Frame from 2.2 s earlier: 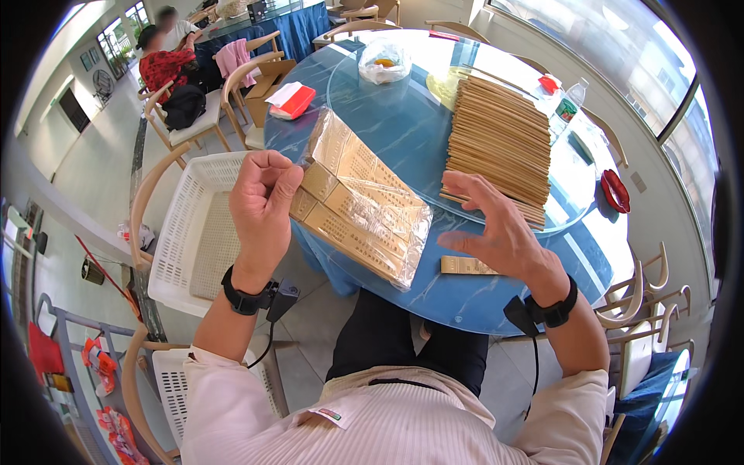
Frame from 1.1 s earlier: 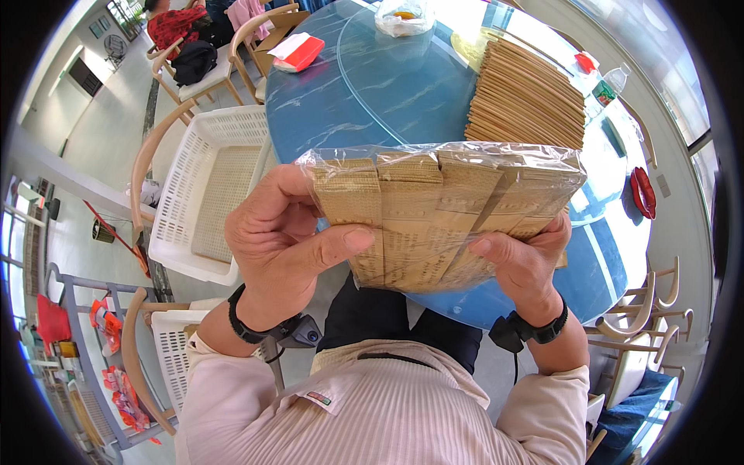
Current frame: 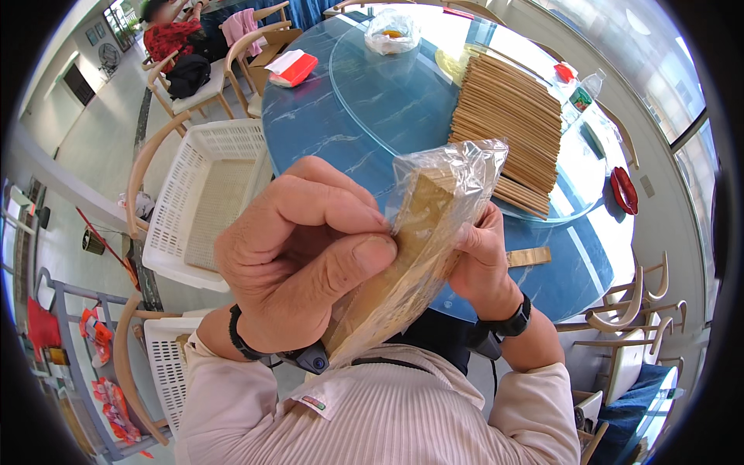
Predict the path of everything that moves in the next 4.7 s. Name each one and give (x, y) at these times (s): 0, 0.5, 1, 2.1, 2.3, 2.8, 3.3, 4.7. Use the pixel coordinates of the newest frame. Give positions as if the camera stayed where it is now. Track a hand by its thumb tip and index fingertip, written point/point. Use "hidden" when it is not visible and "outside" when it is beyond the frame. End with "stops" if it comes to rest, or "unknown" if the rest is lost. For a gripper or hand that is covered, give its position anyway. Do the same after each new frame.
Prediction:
clear plastic pack of paper chopstick sleeves: (418, 244) (403, 217) (409, 217) (364, 197) (359, 197) (339, 219) (341, 233) (337, 237)
left hand: (368, 268)/(360, 214) (352, 215)/(372, 176) (356, 352)/(363, 182) (310, 234)/(284, 199) (289, 203)/(288, 193) (294, 225)/(293, 227) (288, 233)/(281, 244) (273, 257)/(280, 257)
right hand: (455, 230)/(428, 193) (486, 156)/(458, 148) (484, 154)/(459, 144) (447, 157)/(429, 149) (412, 169)/(402, 164) (344, 206)/(332, 170) (308, 204)/(300, 183) (306, 213)/(309, 202)

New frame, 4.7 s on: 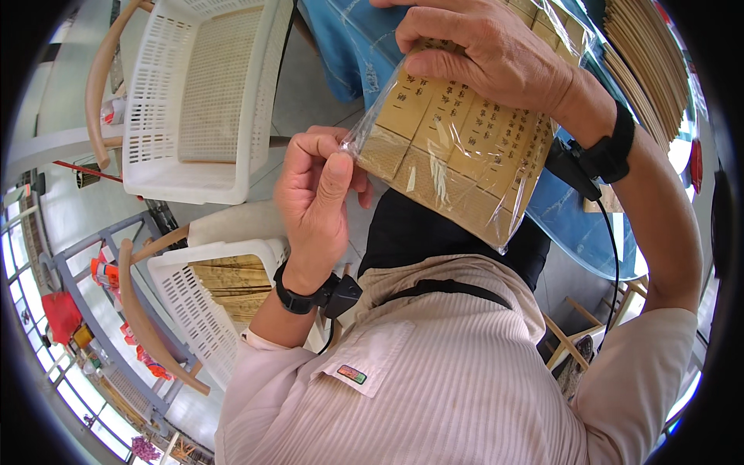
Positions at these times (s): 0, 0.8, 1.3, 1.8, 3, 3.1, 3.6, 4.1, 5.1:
clear plastic pack of paper chopstick sleeves: (471, 122) (481, 131) (544, 157) (595, 182) (589, 191) (597, 200) (549, 219) (521, 181) (483, 153)
left hand: (338, 153)/(345, 149) (374, 154)/(355, 141) (494, 231)/(530, 241) (536, 351)/(555, 313) (510, 259)/(497, 242) (497, 297)/(486, 261) (519, 232)/(517, 167) (418, 200)/(434, 193) (345, 262)/(370, 255)
right hand: (408, 66)/(403, 46) (432, 32)/(432, 29) (498, 104)/(504, 92) (588, 170)/(600, 162) (590, 201)/(599, 183) (596, 204)/(609, 186) (484, 164)/(515, 146) (447, 83)/(456, 72) (400, 51)/(401, 47)

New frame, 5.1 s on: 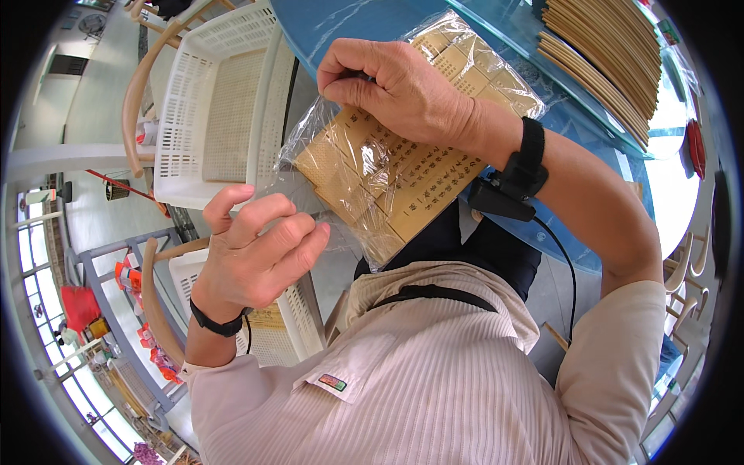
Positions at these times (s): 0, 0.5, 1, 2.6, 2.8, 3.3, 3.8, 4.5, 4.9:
clear plastic pack of paper chopstick sleeves: (401, 151) (408, 148) (390, 152) (415, 127) (419, 129) (431, 139) (425, 142) (451, 128) (451, 128)
thick stack of brown paper chopstick sleeves: hidden hidden hidden (377, 79) (376, 87) (345, 98) (228, 157) (378, 13) (472, 91)
left hand: (303, 242)/(316, 233) (313, 251)/(322, 252) (318, 191)/(315, 177) (298, 153)/(305, 125) (315, 150)/(313, 127) (266, 151)/(267, 131) (126, 235)/(129, 205) (280, 90)/(294, 67) (455, 164)/(441, 130)
right hand: (325, 87)/(330, 83) (333, 75)/(340, 74) (336, 80)/(336, 76) (465, 79)/(452, 48) (464, 79)/(454, 48) (462, 78)/(456, 57) (452, 90)/(443, 64) (470, 108)/(462, 86) (489, 37)/(441, 84)

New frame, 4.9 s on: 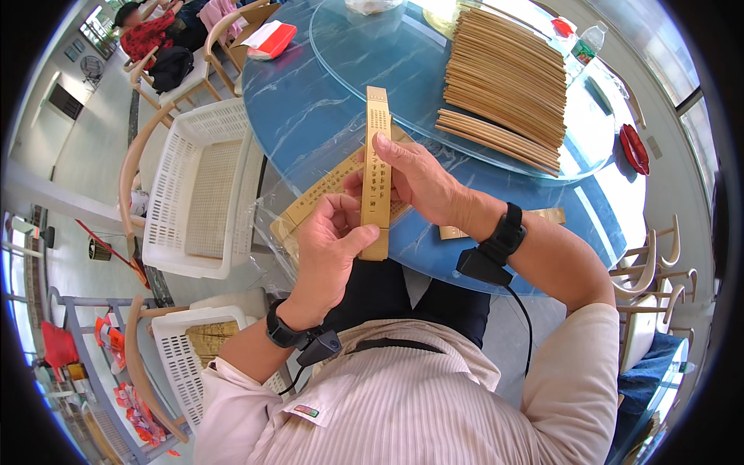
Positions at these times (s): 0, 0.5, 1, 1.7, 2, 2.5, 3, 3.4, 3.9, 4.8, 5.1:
clear plastic pack of paper chopstick sleeves: (331, 192) (340, 215) (262, 256) (136, 329) (154, 365) (153, 368) (190, 172) (213, 186) (226, 177) stops
thick stack of brown paper chopstick sleeves: (377, 172) (397, 176) (467, 150) (487, 139) (486, 141) (467, 167) (560, 187) (565, 209) (547, 201) (485, 252) (465, 262)
left hand: (370, 226)/(360, 204) (329, 217)/(292, 181) (249, 280)/(263, 243) (124, 337)/(127, 329) (147, 377)/(144, 364) (140, 379)/(137, 363) (178, 172)/(179, 175) (214, 222)/(212, 227) (187, 172)/(181, 158) (458, 206)/(485, 191) (410, 226)/(430, 211)
right hand: (380, 131)/(356, 171) (377, 153)/(373, 175) (465, 156)/(457, 165) (482, 151)/(469, 151) (481, 151)/(467, 149) (461, 176)/(453, 175) (551, 195)/(544, 196) (557, 207)/(551, 209) (540, 203)/(532, 207) (504, 257)/(481, 278) (525, 245)/(490, 272)

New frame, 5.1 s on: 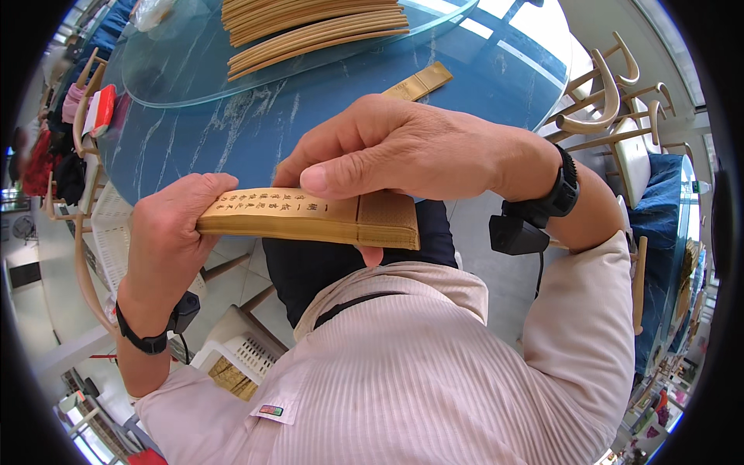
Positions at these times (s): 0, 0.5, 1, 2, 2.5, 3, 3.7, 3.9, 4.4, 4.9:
thick stack of brown paper chopstick sleeves: (285, 215) (317, 233) (364, 198) (365, 122) (376, 134) (379, 170) (349, 174) (318, 146) (320, 155) (314, 146)
left hand: (230, 206)/(229, 181) (276, 326)/(277, 289) (309, 254)/(296, 248) (295, 174)/(284, 148) (310, 178)/(306, 149) (300, 197)/(313, 166) (285, 205)/(275, 175) (242, 184)/(216, 157) (262, 189)/(233, 131) (270, 173)/(256, 130)
right hand: (301, 166)/(319, 212) (343, 116)/(341, 214) (451, 161)/(448, 153) (426, 67)/(431, 57) (437, 130)/(433, 100) (446, 174)/(451, 150) (421, 188)/(427, 159) (413, 154)/(420, 122) (409, 154)/(406, 128) (398, 158)/(405, 140)

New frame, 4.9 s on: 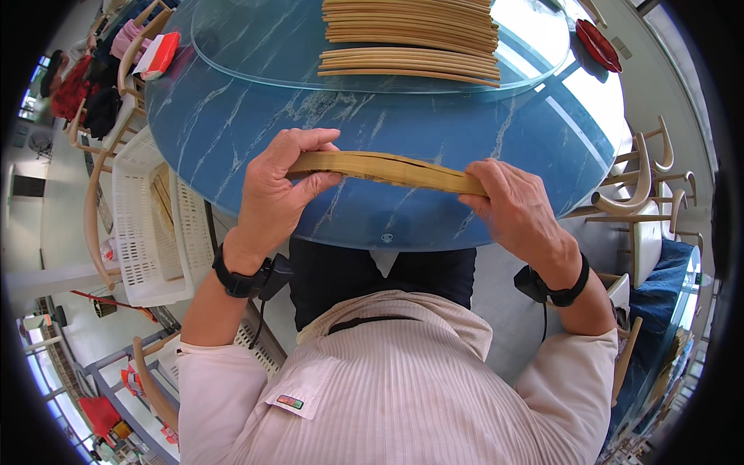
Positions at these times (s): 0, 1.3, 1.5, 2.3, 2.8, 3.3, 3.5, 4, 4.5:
thick stack of brown paper chopstick sleeves: (389, 169) (579, 94) (559, 147) (479, 167) (571, 229) (634, 244) (619, 173) (583, 133) (562, 158)
left hand: (338, 181)/(337, 135) (464, 185)/(488, 73) (616, 187)/(676, 79) (527, 220)/(531, 158) (487, 266)/(475, 170) (466, 259)/(452, 175) (466, 240)/(458, 169) (453, 216)/(438, 151) (518, 333)/(507, 338)
right hand: (460, 201)/(474, 188) (625, 107)/(622, 92) (601, 138)/(600, 113) (469, 277)/(456, 260) (584, 247)/(574, 256) (627, 216)/(610, 212) (617, 212)/(612, 197) (606, 183)/(619, 182) (610, 209)/(620, 200)

